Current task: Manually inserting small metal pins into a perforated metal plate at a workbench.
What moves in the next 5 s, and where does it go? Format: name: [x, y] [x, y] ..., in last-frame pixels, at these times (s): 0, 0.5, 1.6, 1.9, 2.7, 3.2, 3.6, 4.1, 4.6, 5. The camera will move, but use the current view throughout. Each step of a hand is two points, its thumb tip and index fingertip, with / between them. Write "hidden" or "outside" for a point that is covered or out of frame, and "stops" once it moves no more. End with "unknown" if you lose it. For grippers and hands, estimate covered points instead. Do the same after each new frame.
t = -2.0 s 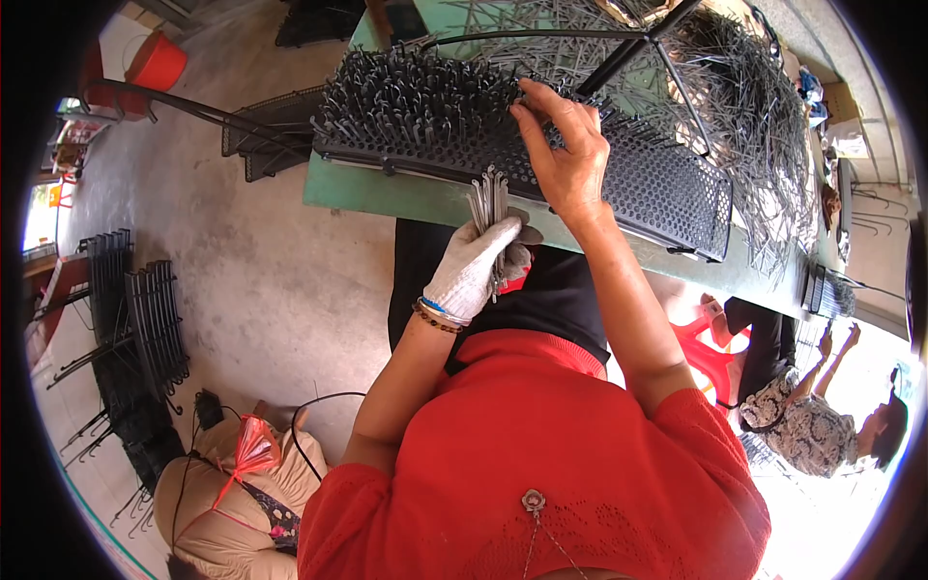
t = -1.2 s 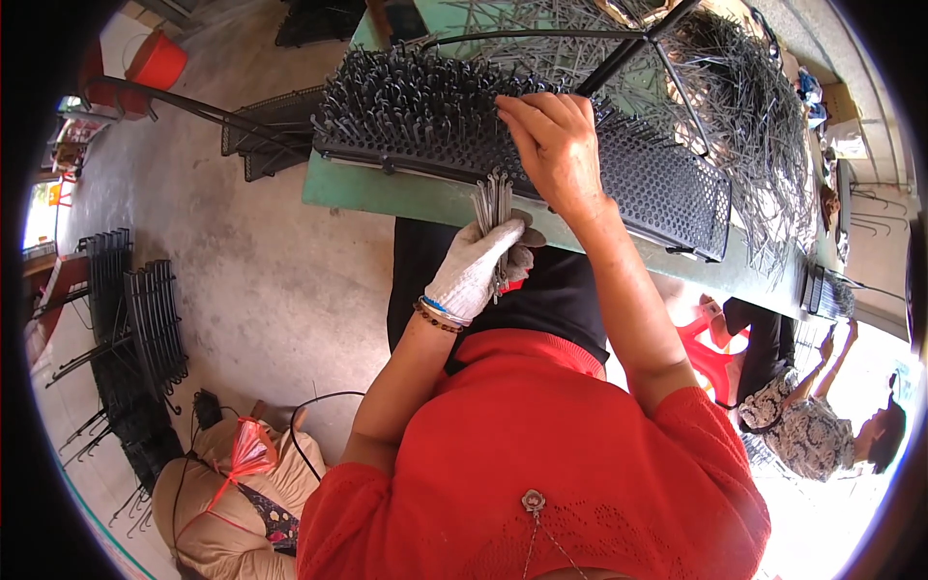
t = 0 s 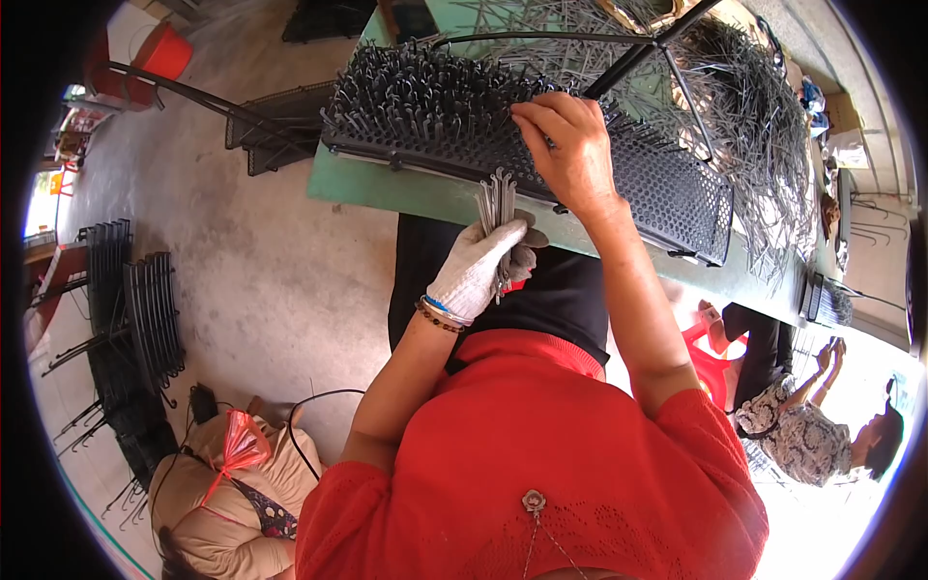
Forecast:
bundle of metal pins: [497, 213] [496, 210] [500, 215] [499, 219] [479, 204] [468, 209] [475, 221] [468, 219] [468, 214] [479, 214]
left hand: [516, 222]/[526, 223] [511, 217]/[526, 220] [510, 217]/[521, 221] [515, 223]/[523, 230] [502, 214]/[517, 219] [488, 215]/[501, 217] [491, 223]/[505, 216] [479, 220]/[502, 208] [479, 221]/[502, 209] [490, 226]/[511, 212]
right hand: [520, 122]/[516, 110] [522, 129]/[524, 114] [527, 100]/[530, 89] [520, 105]/[525, 93] [503, 181]/[509, 171] [534, 118]/[531, 110] [488, 101]/[492, 83] [464, 129]/[460, 113] [515, 191]/[515, 184] [522, 227]/[519, 212]

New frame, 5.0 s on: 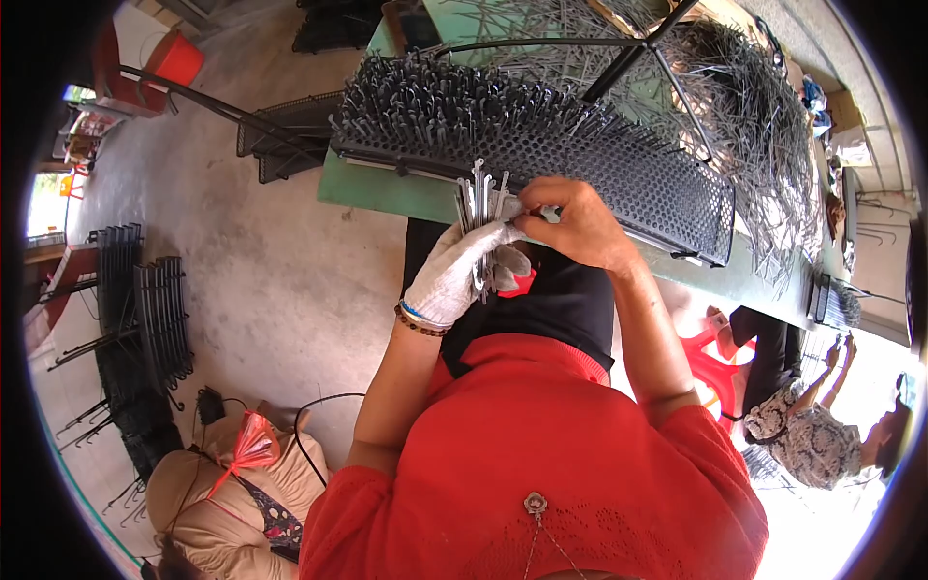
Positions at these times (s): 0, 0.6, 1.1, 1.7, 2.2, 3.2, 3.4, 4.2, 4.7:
bundle of metal pins: [481, 216] [485, 215] [489, 223] [484, 225] [478, 218] [474, 209] [472, 209] [468, 219] [460, 216]
left hand: [493, 227]/[513, 214] [497, 223]/[522, 216] [507, 233]/[522, 226] [503, 229]/[518, 219] [493, 226]/[512, 217] [486, 211]/[506, 211] [484, 212]/[503, 212] [486, 228]/[496, 219] [478, 224]/[488, 215]
right hand: [523, 228]/[521, 214] [550, 178]/[536, 181] [554, 158]/[545, 148] [505, 120]/[506, 104] [492, 166]/[494, 156] [529, 131]/[526, 136] [536, 126]/[531, 129] [502, 127]/[503, 117] [506, 134]/[504, 115]

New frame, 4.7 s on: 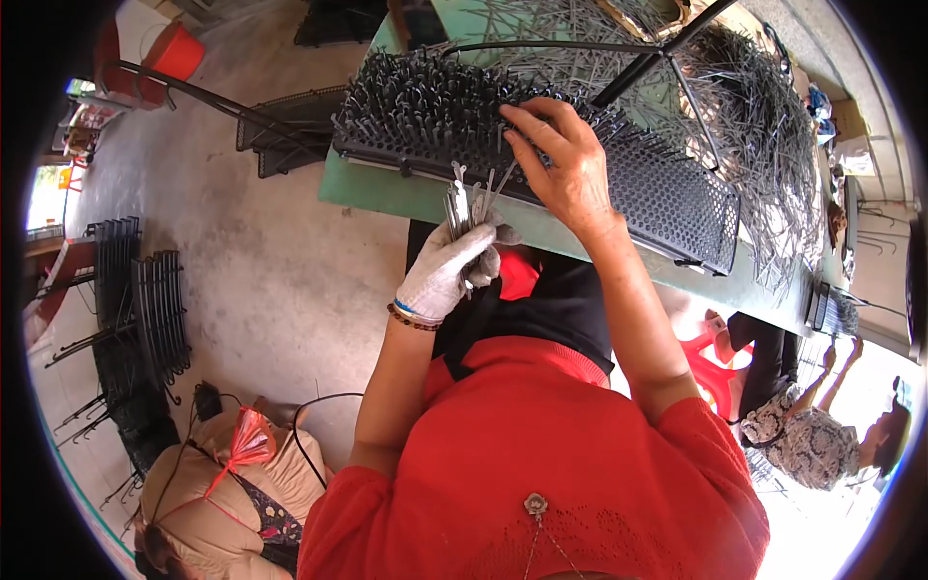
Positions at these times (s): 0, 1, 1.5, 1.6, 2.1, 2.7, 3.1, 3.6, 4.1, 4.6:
bundle of metal pins: [465, 219] [466, 223] [465, 224] [465, 225] [488, 223] [496, 225] [494, 224] [494, 226] [489, 227] [485, 230]
left hand: [484, 228]/[494, 219] [482, 232]/[494, 230] [484, 233]/[493, 233] [483, 233]/[494, 233] [504, 231]/[520, 229] [509, 226]/[520, 227] [510, 230]/[522, 229] [511, 235]/[523, 231] [501, 229]/[520, 232] [497, 230]/[515, 232]
right hand: [516, 137]/[514, 118] [516, 144]/[507, 129] [511, 155]/[506, 140] [515, 154]/[510, 136] [563, 140]/[560, 130] [556, 118]/[562, 107] [531, 140]/[531, 122] [522, 143]/[517, 128] [528, 164]/[530, 169] [550, 114]/[550, 106]

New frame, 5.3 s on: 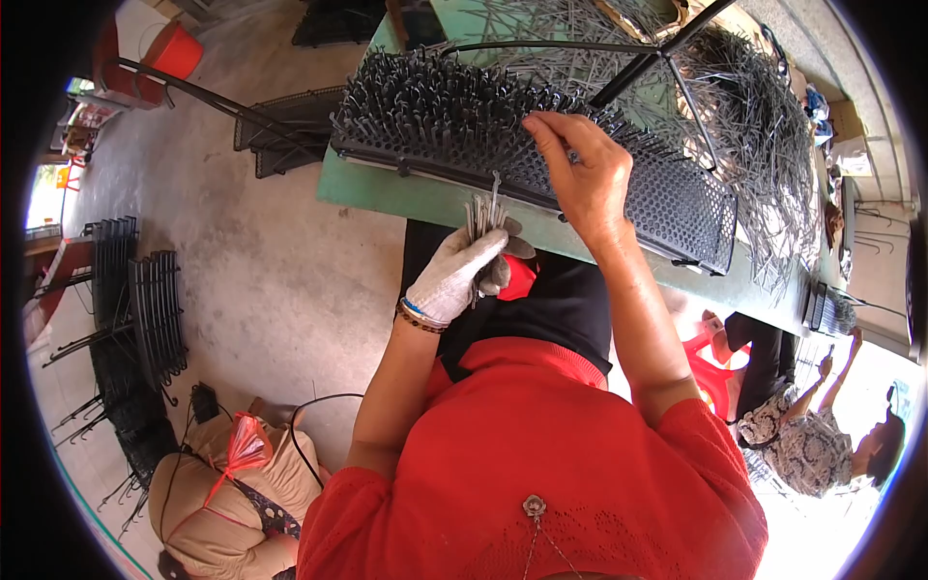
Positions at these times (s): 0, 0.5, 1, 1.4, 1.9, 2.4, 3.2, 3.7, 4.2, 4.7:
bundle of metal pins: [484, 231] [487, 230] [485, 230] [488, 235] [475, 237] [328, 199] [466, 245] stops
few thin metal pins: hidden hidden hidden hidden hidden hidden hidden hidden [499, 179] [484, 132]
left hand: [499, 232]/[515, 231] [500, 231]/[516, 230] [497, 231]/[515, 231] [506, 241]/[522, 235] [493, 238]/[506, 244] [350, 182]/[361, 165] [478, 243]/[502, 245] stops
right hand: [534, 126]/[537, 115] [518, 144]/[519, 128] [517, 144]/[516, 122] [509, 181]/[511, 170] [488, 113]/[489, 94] [463, 127]/[460, 109] [472, 125]/[465, 106] [474, 142]/[470, 122] [512, 137]/[511, 139] [501, 104]/[503, 100]

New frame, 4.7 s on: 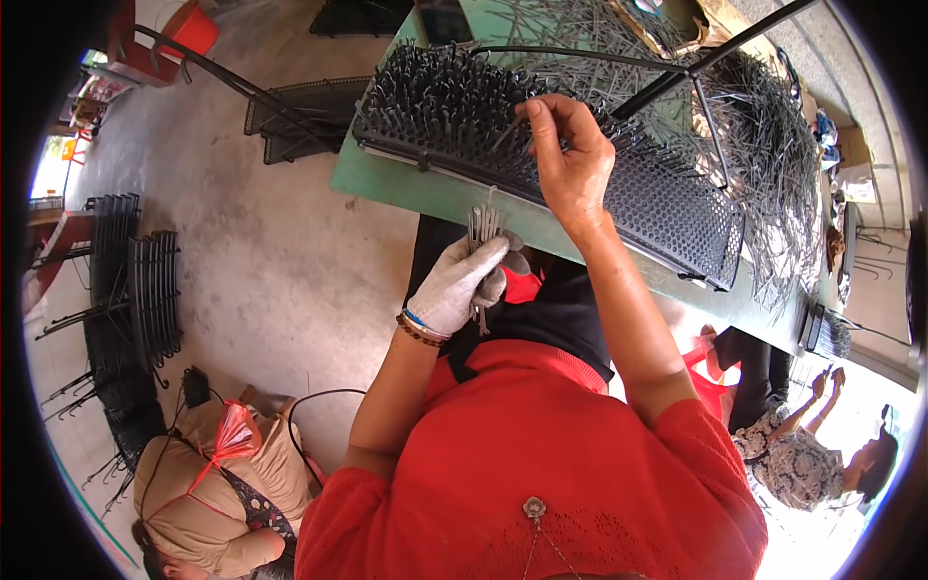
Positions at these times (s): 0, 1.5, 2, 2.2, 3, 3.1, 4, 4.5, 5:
bundle of metal pins: [483, 242] [491, 243] [495, 248] [494, 245] [489, 245] [489, 245] [501, 249] stops
left hand: [500, 241]/[515, 245] [505, 249]/[525, 243] [513, 256]/[530, 253] [510, 251]/[528, 250] [503, 244]/[522, 241] [503, 242]/[521, 242] [519, 251]/[532, 256] [507, 251]/[525, 245] [513, 256]/[528, 255]
right hand: [528, 109]/[530, 104] [509, 201]/[508, 194] [524, 172]/[522, 174] [556, 121]/[553, 115] [509, 131]/[513, 116] [503, 141]/[507, 125] [568, 114]/[562, 114] [529, 118]/[530, 109] [531, 125]/[530, 114]

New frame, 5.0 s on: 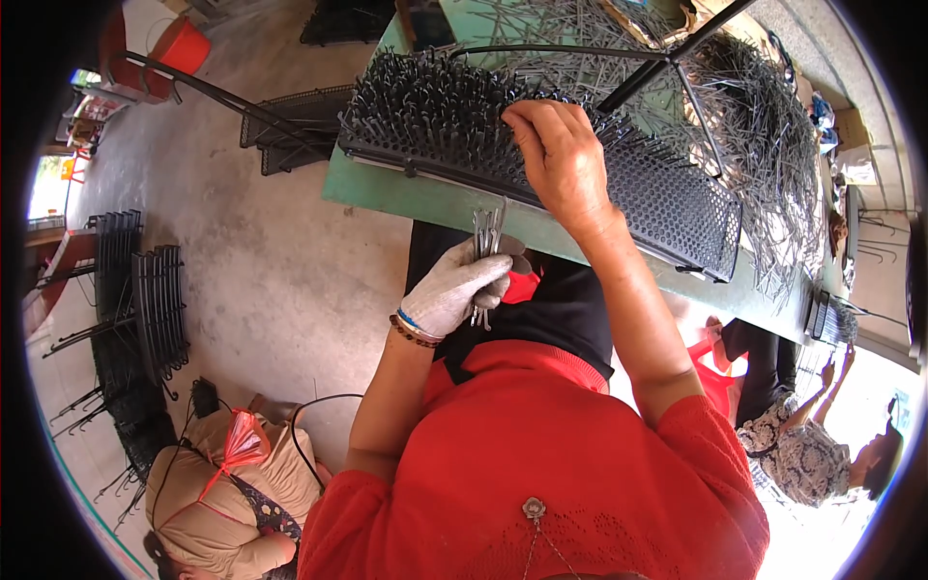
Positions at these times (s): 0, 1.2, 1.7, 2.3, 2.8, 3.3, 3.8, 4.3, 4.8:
left hand: [502, 257]/[518, 255] [516, 260]/[529, 264] [516, 262]/[532, 266] [505, 250]/[525, 250] [503, 247]/[524, 245] [503, 248]/[523, 245] [498, 242]/[520, 234] [496, 250]/[516, 250] [485, 241]/[502, 241]
right hand: [510, 125]/[509, 113] [494, 219]/[497, 210] [541, 144]/[540, 139] [514, 137]/[515, 125] [507, 147]/[504, 131] [495, 156]/[488, 137] [503, 191]/[504, 186] [536, 125]/[539, 118] [535, 117]/[537, 113]

